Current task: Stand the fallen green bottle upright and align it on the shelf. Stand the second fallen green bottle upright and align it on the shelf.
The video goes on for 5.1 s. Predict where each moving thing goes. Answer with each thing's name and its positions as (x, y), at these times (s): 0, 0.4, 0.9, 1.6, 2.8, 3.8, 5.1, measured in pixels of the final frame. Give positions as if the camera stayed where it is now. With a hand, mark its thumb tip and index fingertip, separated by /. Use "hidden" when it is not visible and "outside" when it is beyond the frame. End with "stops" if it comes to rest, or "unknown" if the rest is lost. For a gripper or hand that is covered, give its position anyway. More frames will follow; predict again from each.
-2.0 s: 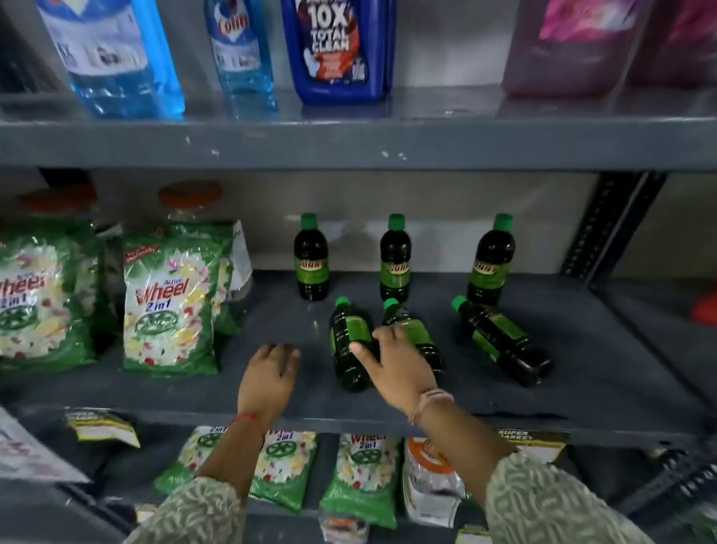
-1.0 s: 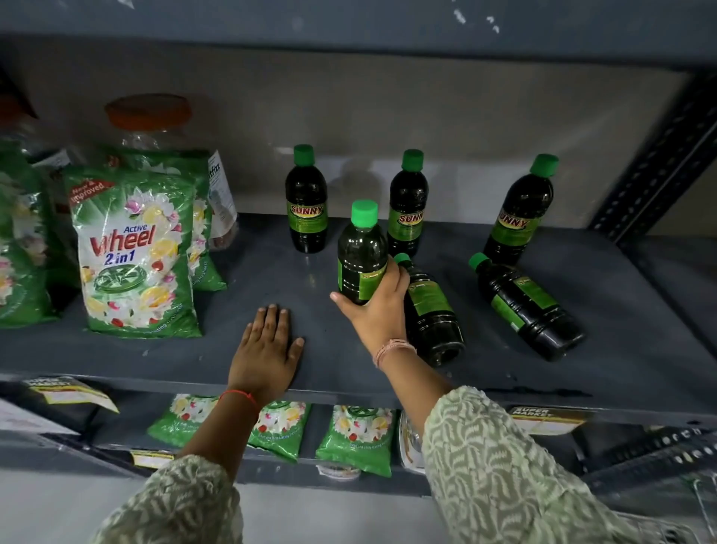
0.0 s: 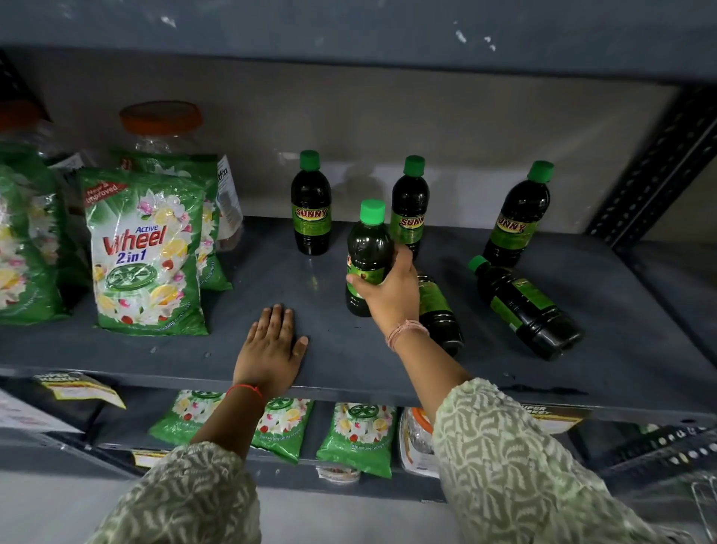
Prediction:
dark Sunny bottle with green cap: (369, 260) (365, 260) (368, 261) (362, 309) (358, 316) stops
dark Sunny bottle with green cap: (434, 307) (434, 307) (434, 307) (434, 307) (433, 269) (431, 268) (428, 276)
right hand: (348, 276)/(387, 246) (352, 272)/(378, 242) (362, 279)/(373, 236) (356, 334)/(371, 296) (405, 300)/(429, 276) (400, 312)/(455, 276) (419, 332)/(441, 292)

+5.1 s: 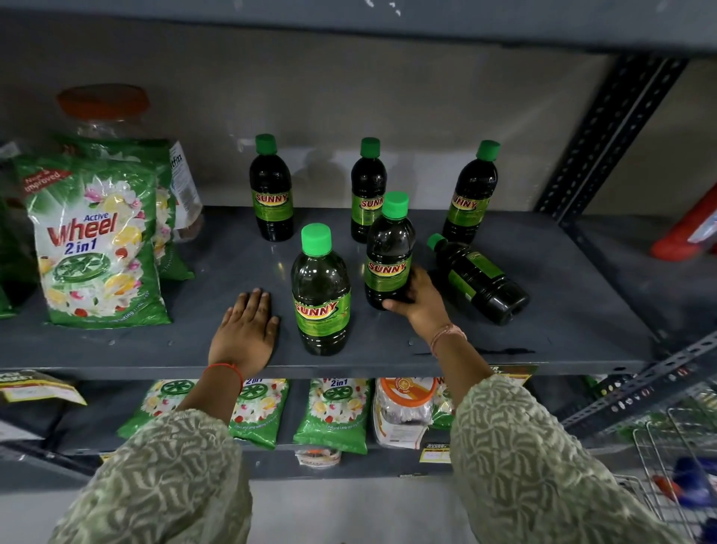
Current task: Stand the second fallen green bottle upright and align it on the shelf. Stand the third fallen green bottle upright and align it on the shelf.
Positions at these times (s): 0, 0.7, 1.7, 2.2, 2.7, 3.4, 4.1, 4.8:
dark Sunny bottle with green cap: (389, 254) (382, 293) (380, 295) stops
dark Sunny bottle with green cap: (478, 279) (478, 279) (463, 254) (449, 254) (444, 255) (443, 249) (447, 294) (445, 293)
left hand: (274, 314)/(263, 288) (274, 315)/(265, 290) (276, 314)/(265, 288) (276, 314)/(265, 288) (276, 313)/(265, 288) (277, 314)/(265, 288) (276, 314)/(265, 289) (408, 357)/(354, 336)
right hand: (383, 307)/(402, 269) (371, 356)/(395, 309) (421, 283)/(475, 260) (429, 301)/(468, 265) (437, 309)/(449, 276) (432, 299)/(452, 270) (432, 347)/(451, 311) (424, 351)/(453, 313)

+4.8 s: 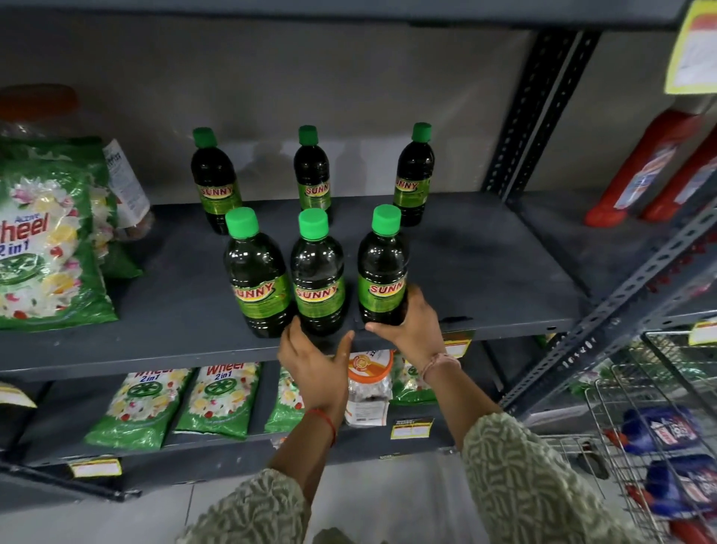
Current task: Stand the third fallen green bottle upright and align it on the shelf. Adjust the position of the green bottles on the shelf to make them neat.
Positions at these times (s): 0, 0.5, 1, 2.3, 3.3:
dark Sunny bottle with green cap: (257, 276) (257, 276) (257, 276) (208, 278) (201, 277)
dark Sunny bottle with green cap: (318, 275) (348, 275) (345, 273) (330, 274) (330, 272)
dark Sunny bottle with green cap: (382, 269) (465, 267) (463, 267) (469, 266) (469, 266)
left hand: (351, 332)/(299, 317) (380, 320)/(333, 320) (379, 328)/(332, 314) (251, 324)/(200, 295) (237, 326)/(199, 297)
right hand: (366, 325)/(393, 288) (445, 321)/(468, 286) (440, 322)/(470, 285) (313, 333)/(340, 294) (310, 330)/(341, 297)

